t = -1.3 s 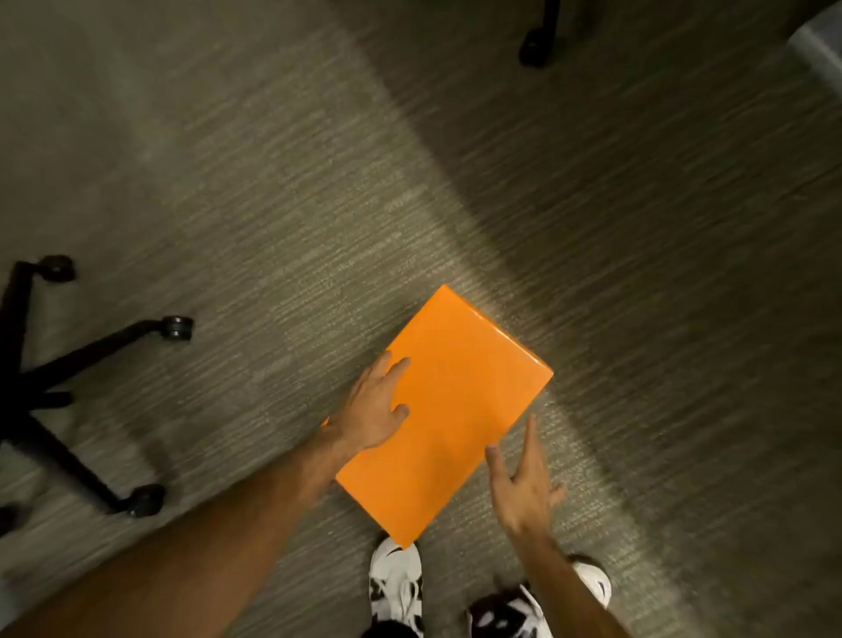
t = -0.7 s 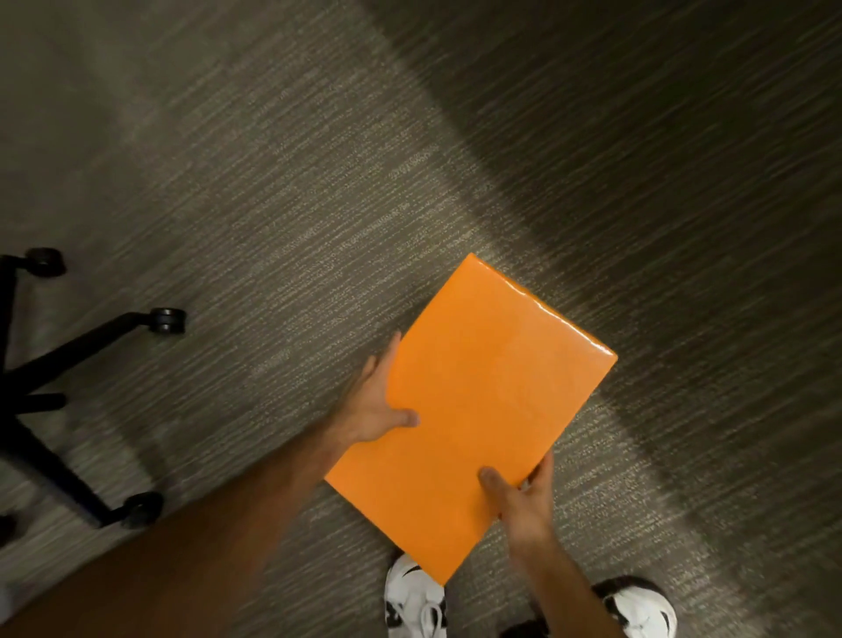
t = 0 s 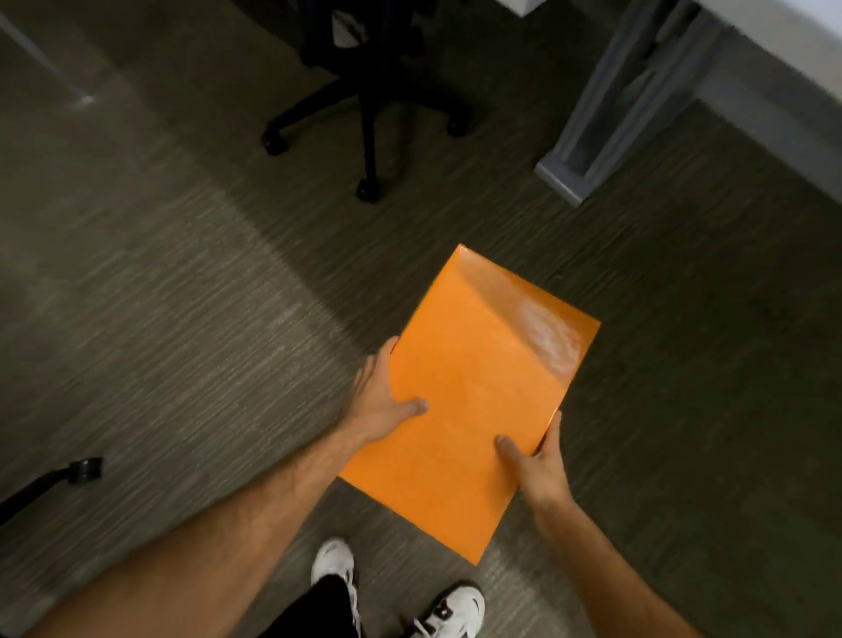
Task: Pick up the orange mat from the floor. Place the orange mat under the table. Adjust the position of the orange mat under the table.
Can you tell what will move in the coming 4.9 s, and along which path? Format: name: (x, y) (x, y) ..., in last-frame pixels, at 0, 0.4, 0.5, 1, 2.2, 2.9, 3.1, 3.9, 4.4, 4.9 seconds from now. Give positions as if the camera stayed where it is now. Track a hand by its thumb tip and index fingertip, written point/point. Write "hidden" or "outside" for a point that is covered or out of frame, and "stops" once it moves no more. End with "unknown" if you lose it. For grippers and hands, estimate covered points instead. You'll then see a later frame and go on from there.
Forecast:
orange box-shaped mat: (468, 397) (540, 321) (549, 303) (582, 281) (590, 277) (623, 242) (627, 239) (630, 240) (627, 242) (620, 225)
left hand: (435, 396)/(396, 331) (507, 317)/(484, 269) (517, 308)/(496, 264) (560, 274)/(554, 238) (556, 311)/(570, 273) (604, 256)/(609, 235) (606, 244)/(603, 234) (595, 245)/(591, 217) (596, 243)/(594, 212) (588, 219)/(585, 192)
right hand: (503, 434)/(552, 407) (561, 354)/(586, 348) unknown

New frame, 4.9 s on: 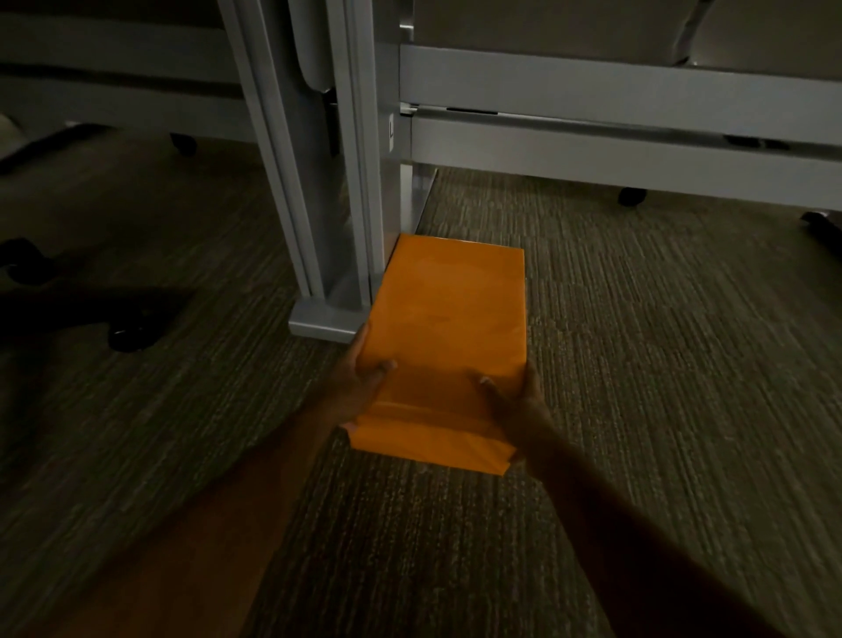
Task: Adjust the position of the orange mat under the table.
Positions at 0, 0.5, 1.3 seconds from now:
orange box-shaped mat: (447, 337) (451, 320) (452, 314)
left hand: (394, 355)/(364, 319) (399, 334)/(372, 305) (419, 378)/(406, 333)
right hand: (478, 375)/(526, 354) (482, 354)/(523, 336) (464, 397)/(481, 348)

